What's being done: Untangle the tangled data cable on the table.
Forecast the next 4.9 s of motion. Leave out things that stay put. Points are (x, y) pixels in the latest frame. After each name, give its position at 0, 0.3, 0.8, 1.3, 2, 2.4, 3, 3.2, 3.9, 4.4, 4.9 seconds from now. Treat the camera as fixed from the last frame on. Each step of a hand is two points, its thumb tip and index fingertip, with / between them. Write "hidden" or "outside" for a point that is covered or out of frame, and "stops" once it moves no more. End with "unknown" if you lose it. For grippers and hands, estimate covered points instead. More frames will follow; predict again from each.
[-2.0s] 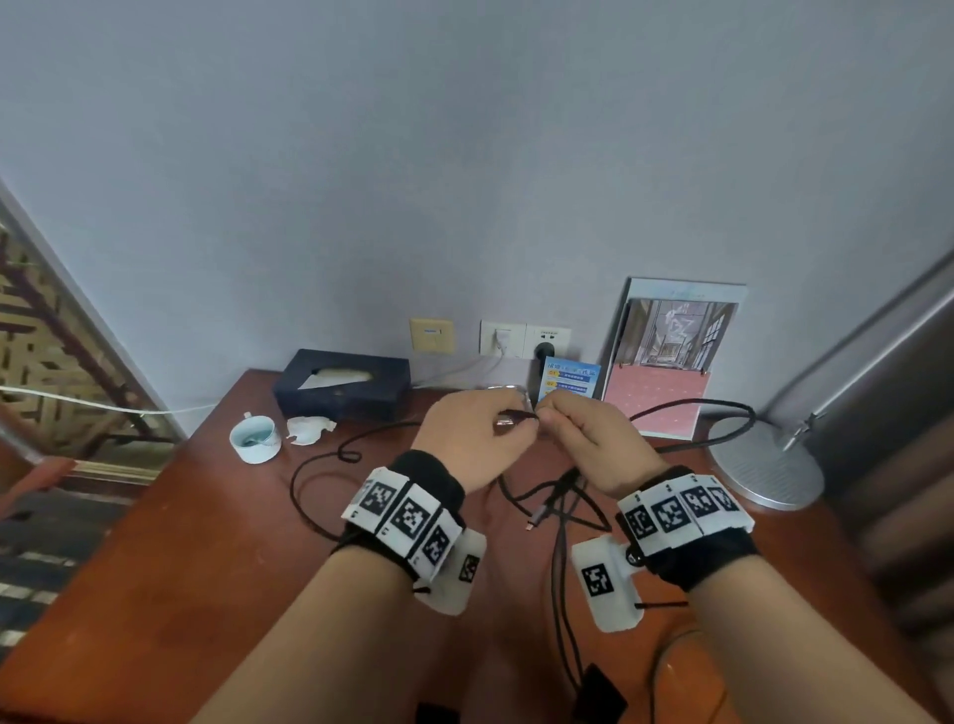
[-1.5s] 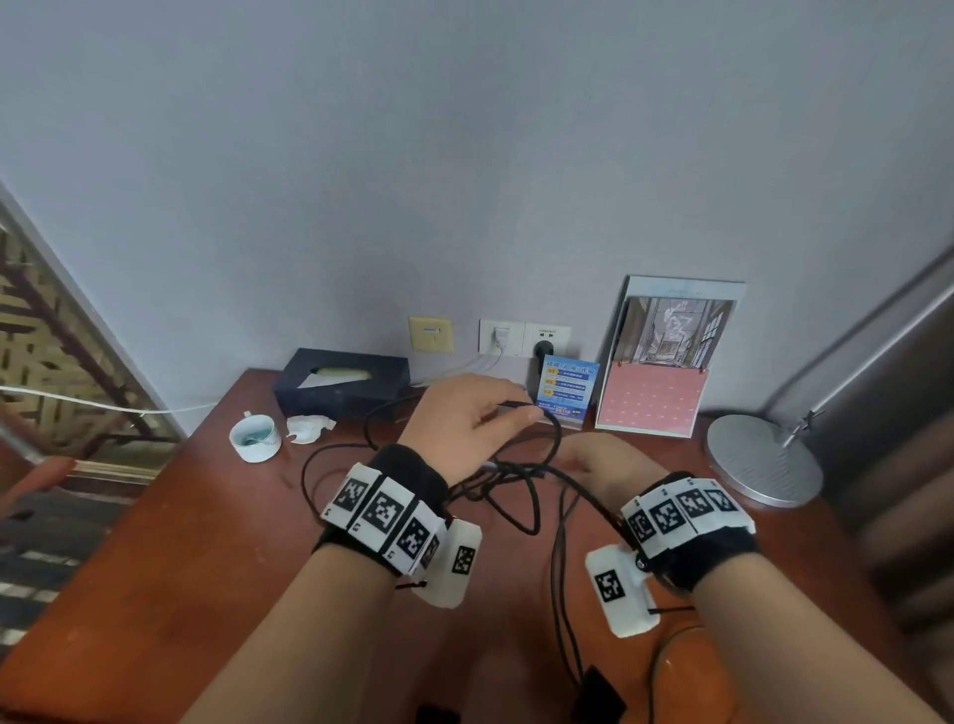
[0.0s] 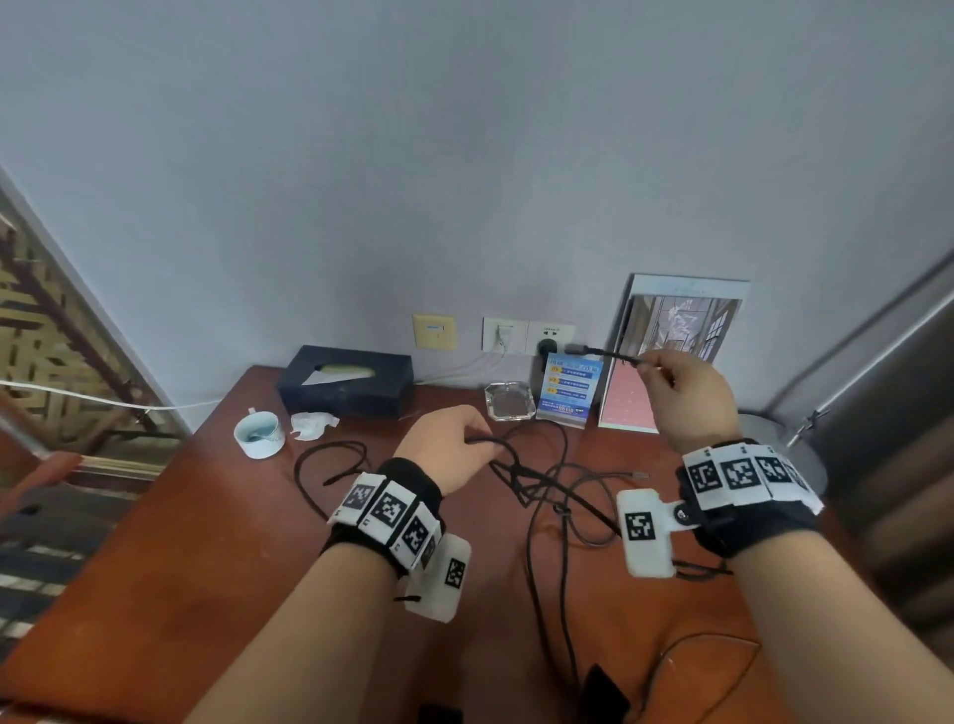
black data cable: (522, 473) (524, 443) (517, 428) (522, 404) (520, 433) (490, 409) (507, 456) (526, 494) (540, 496) (521, 506) (537, 473)
left hand: (501, 441)/(492, 443) (520, 404)/(518, 425) (494, 352)/(504, 373) (439, 334)/(456, 354) (497, 334)/(511, 350) (427, 283)/(454, 295) (505, 349)/(522, 368) (463, 355)/(475, 386) (510, 368)/(501, 388) (539, 416)/(534, 397) (475, 392)/(481, 406)
right hand: (641, 366)/(634, 362) (551, 418)/(541, 392) (548, 408)/(538, 415) (595, 436)/(584, 418) (514, 380)/(512, 325) (574, 447)/(547, 436) (538, 370)/(525, 372) (536, 393)/(536, 406) (532, 413)/(526, 421) (534, 435)/(505, 418) (604, 398)/(593, 385)

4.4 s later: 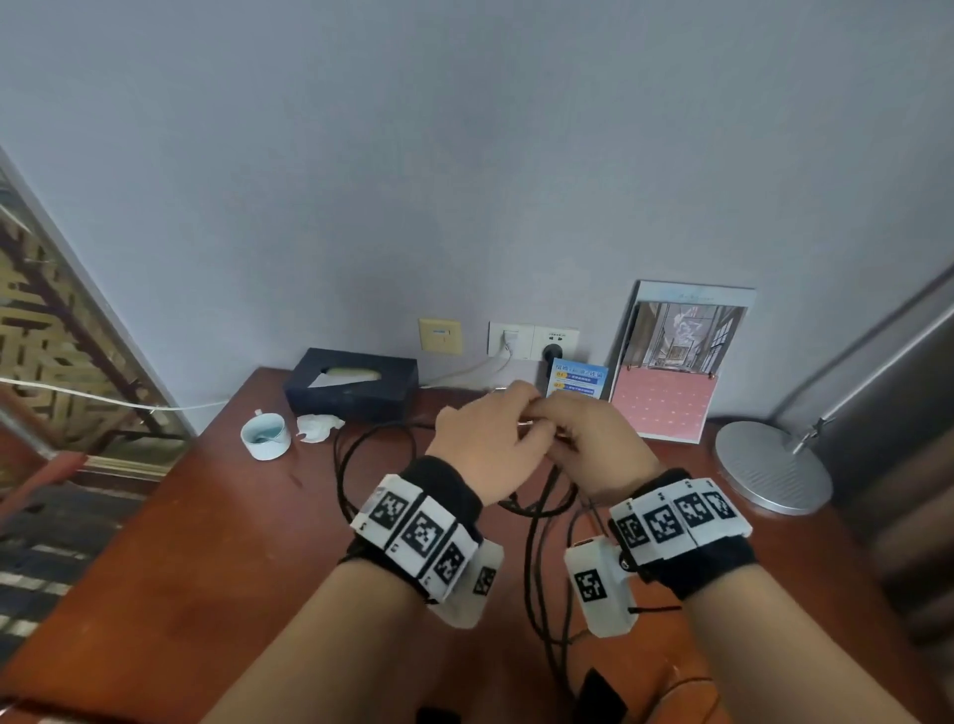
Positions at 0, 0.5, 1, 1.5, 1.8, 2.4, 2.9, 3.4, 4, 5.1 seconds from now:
black data cable: (529, 509) (544, 477) (542, 472) (516, 517) (497, 508) (526, 542) (505, 480) (502, 446) (504, 487) (520, 475)
left hand: (547, 420)/(542, 401) (484, 396)/(489, 410) (482, 396)/(485, 398) (511, 401)/(492, 408) (506, 394)/(486, 370) (471, 386)/(476, 393) (475, 400)/(491, 382) (402, 333)/(418, 346) (516, 375)/(515, 386) (540, 388)/(519, 420)
right hand: (542, 439)/(513, 421) (611, 403)/(600, 390) (596, 405)/(579, 395) (554, 412)/(527, 394) (551, 412)/(538, 401) (557, 408)/(560, 419) (581, 391)/(584, 404) (654, 469)/(630, 444) (527, 390)/(520, 394) (537, 405)/(550, 421)

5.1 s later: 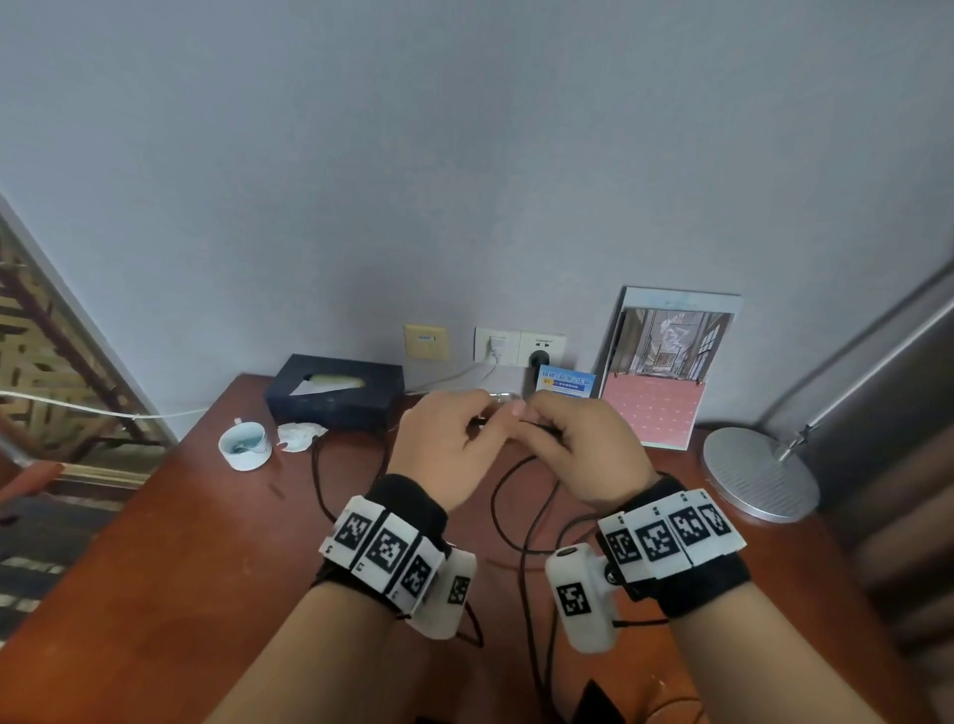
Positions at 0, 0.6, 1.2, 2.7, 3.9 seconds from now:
black data cable: (498, 493) (504, 427) (546, 488) (514, 474) (500, 499)
left hand: (518, 403)/(498, 434) (469, 395)/(447, 410) (492, 400)/(510, 396) (510, 418)/(519, 411) (505, 416)/(495, 403)
right hand: (514, 421)/(530, 435) (551, 414)/(542, 426) (573, 447)/(537, 434) (544, 439)/(544, 449) (514, 424)/(499, 391)

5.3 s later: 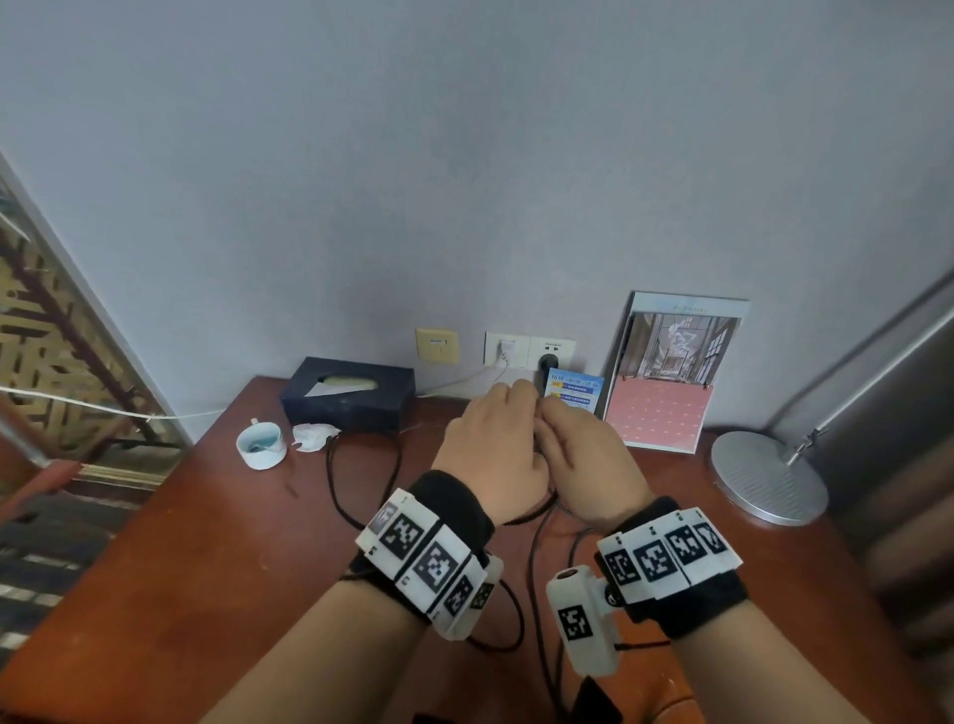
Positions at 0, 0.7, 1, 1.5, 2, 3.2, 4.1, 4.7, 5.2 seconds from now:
black data cable: (525, 517) (514, 457) (538, 457) (498, 462) (501, 486) (518, 488) (534, 480) (530, 495) (535, 483)
left hand: (528, 445)/(532, 413) (468, 421)/(465, 395) (520, 438)/(537, 351) (498, 385)/(494, 415) (520, 411)/(511, 440) (513, 404)/(527, 340) (504, 373)/(510, 319) (522, 362)/(497, 370) (494, 392)/(458, 306)
right hand: (532, 420)/(528, 434) (579, 406)/(579, 425) (546, 420)/(550, 429) (543, 444)/(528, 438) (553, 428)/(551, 384) (551, 397)/(553, 423) (584, 376)/(572, 396) (590, 382)/(580, 407) (595, 385)/(581, 397)

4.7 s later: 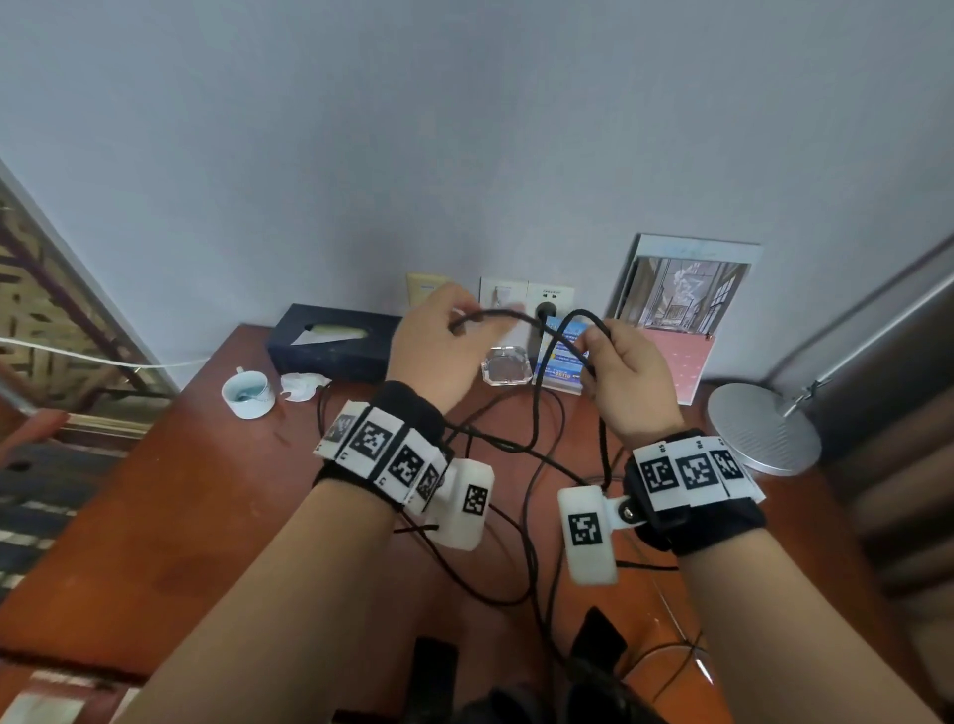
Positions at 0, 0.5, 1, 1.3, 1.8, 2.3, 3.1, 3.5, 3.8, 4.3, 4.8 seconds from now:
black data cable: (525, 443) (530, 431) (523, 446) (531, 456) (509, 435) (504, 443) (528, 414) (520, 420) (518, 417) (513, 429) (502, 396)
left hand: (518, 302)/(491, 312) (487, 335)/(448, 238) (561, 369)/(530, 331) (469, 309)/(486, 329) (288, 268)/(309, 259) (399, 312)/(397, 312) (535, 356)/(539, 337) (424, 321)/(437, 326) (468, 311)/(464, 316) (555, 349)/(533, 362) (473, 342)/(431, 375)
right hand: (592, 326)/(580, 352) (596, 329)/(581, 343) (571, 345)/(546, 347) (588, 355)/(567, 365) (618, 388)/(597, 399) (576, 370)/(563, 390) (540, 370)/(532, 365) (604, 360)/(591, 364) (564, 355)/(549, 364) (545, 347)/(549, 364) (589, 357)/(577, 359)

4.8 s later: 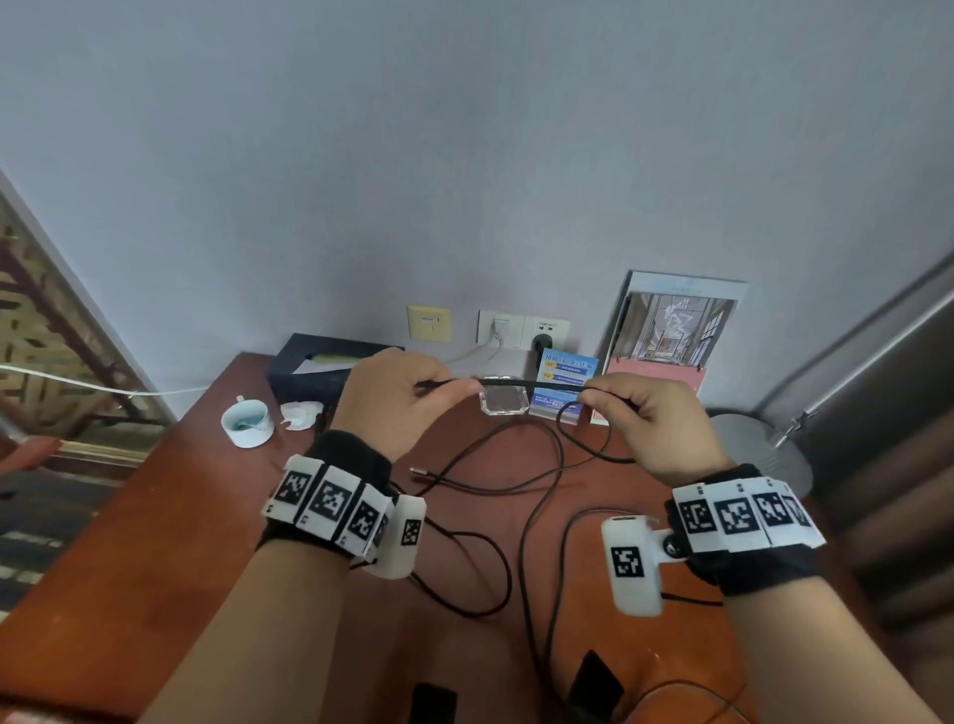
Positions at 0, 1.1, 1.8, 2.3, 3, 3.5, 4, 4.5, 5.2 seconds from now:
black data cable: (504, 430) (504, 482) (501, 495) (494, 462) (483, 460) (482, 445) (523, 424) (519, 417) (467, 456)
left hand: (477, 377)/(436, 409) (532, 388)/(493, 357) (526, 374)/(518, 394) (504, 375)/(467, 357) (479, 388)/(484, 394) (497, 383)/(488, 390) (509, 431)/(543, 392) (548, 430)/(544, 410) (457, 380)/(458, 392)
right hand: (587, 392)/(575, 393) (536, 403)/(537, 418) (528, 395)/(530, 426) (535, 395)/(554, 424) (577, 402)/(568, 402) (577, 396)/(587, 416) (548, 398)/(539, 407) (539, 412)/(559, 418) (562, 401)/(553, 419)

